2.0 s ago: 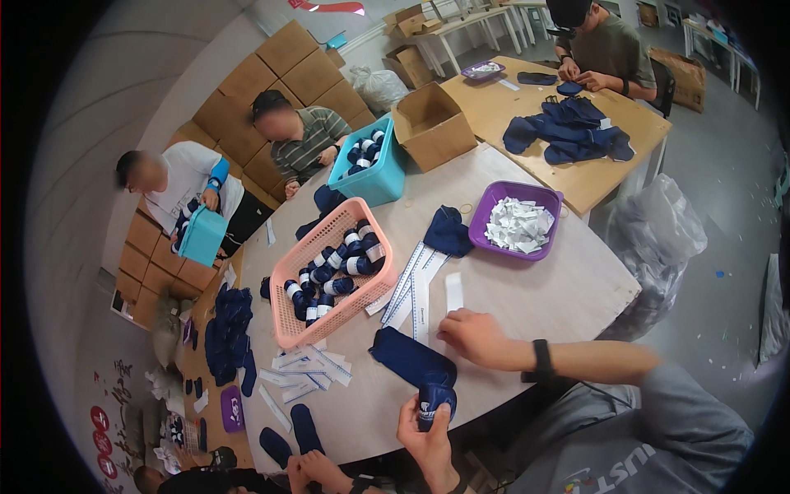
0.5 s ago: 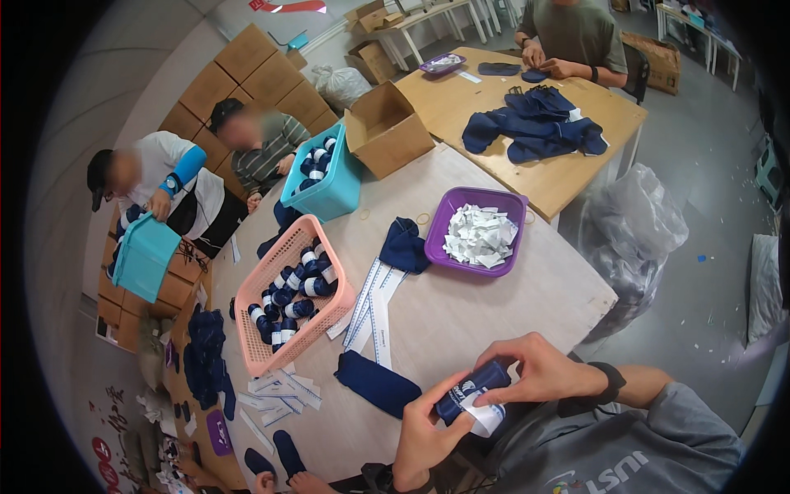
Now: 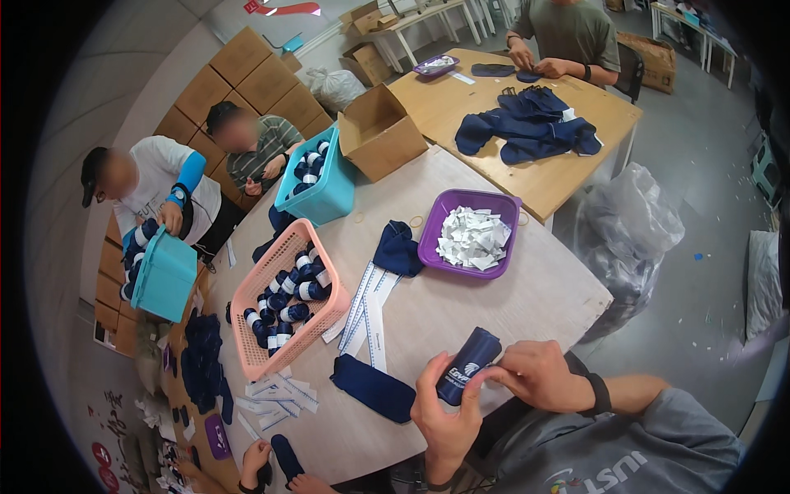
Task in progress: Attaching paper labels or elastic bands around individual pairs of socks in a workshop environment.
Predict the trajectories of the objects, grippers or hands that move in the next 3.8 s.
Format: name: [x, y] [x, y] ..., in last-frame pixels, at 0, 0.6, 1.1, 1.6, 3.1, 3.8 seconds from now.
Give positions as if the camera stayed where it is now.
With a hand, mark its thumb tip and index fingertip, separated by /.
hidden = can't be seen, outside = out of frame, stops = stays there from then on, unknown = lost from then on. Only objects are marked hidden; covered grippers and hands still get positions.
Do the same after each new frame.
rolled navy sock pair: [468, 367] [475, 377] [479, 402] [475, 415] [483, 411] [444, 411]
white paper label band: [489, 378] [437, 335] [431, 383] [440, 397] [490, 419] [443, 386]
left hand: [481, 370]/[450, 354] [490, 390]/[466, 370] [486, 412]/[469, 391] [472, 414]/[423, 376] [477, 416]/[489, 404] [465, 394]/[454, 380]
right hand: [486, 377]/[500, 374] [487, 403]/[468, 372] [491, 420]/[477, 390] [485, 433]/[485, 409] [501, 393]/[504, 377] [471, 408]/[460, 390]

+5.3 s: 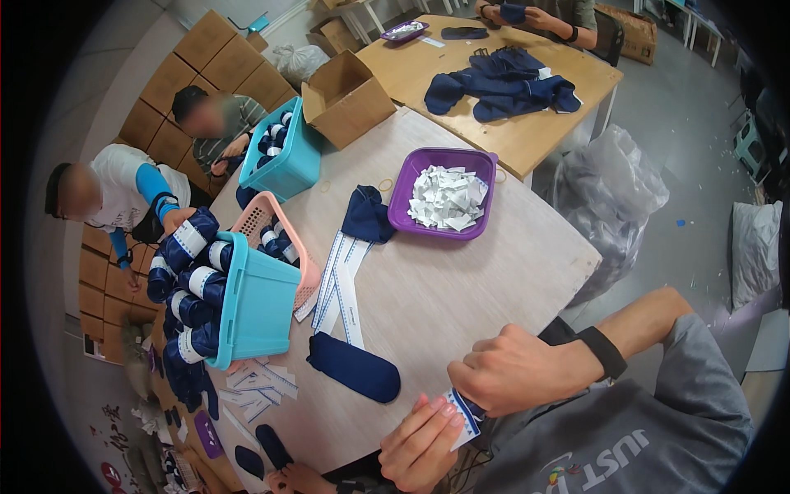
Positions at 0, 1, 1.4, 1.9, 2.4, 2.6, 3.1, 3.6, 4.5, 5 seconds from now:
rolled navy sock pair: [467, 411] [469, 435] [467, 435] [465, 429] [443, 431] [444, 424] [499, 374] [523, 362] [534, 335] [567, 332]
white paper label band: [462, 419] [466, 442] [469, 437] [468, 427] [456, 425] [451, 420] [491, 377] [527, 361] [531, 332] [564, 334]
left hand: [450, 428]/[455, 417] [471, 460]/[459, 447] [484, 452]/[463, 450] [498, 445]/[489, 434] [442, 430]/[431, 411] [421, 428]/[419, 412] [462, 381]/[454, 370] [463, 352]/[474, 345] [548, 349]/[499, 313] [546, 372]/[537, 323]
right hand: [472, 390]/[480, 376] [482, 417]/[482, 398] [488, 423]/[486, 406] [493, 434]/[492, 422] [470, 438]/[432, 401] [459, 426]/[442, 398] [508, 398]/[475, 366] [540, 387]/[506, 337] [547, 370]/[524, 301] [595, 348]/[568, 312]

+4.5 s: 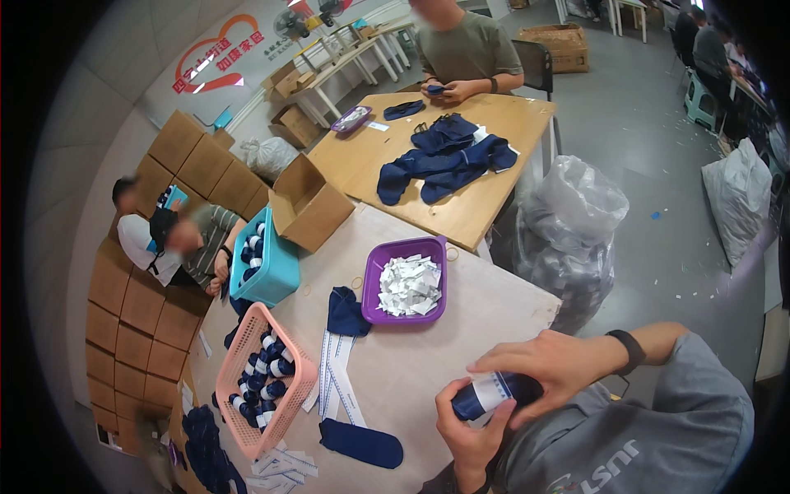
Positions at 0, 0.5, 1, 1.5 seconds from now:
rolled navy sock pair: [495, 393] [527, 382] [531, 368] [571, 261]
white paper label band: [491, 390] [525, 384] [536, 366] [575, 262]
left hand: [514, 400]/[464, 380] [519, 418]/[501, 380] [513, 385]/[497, 365] [486, 387]/[468, 371]
right hand: [510, 419]/[474, 370] [553, 390]/[520, 367] [539, 389]/[523, 360] [568, 254]/[569, 260]

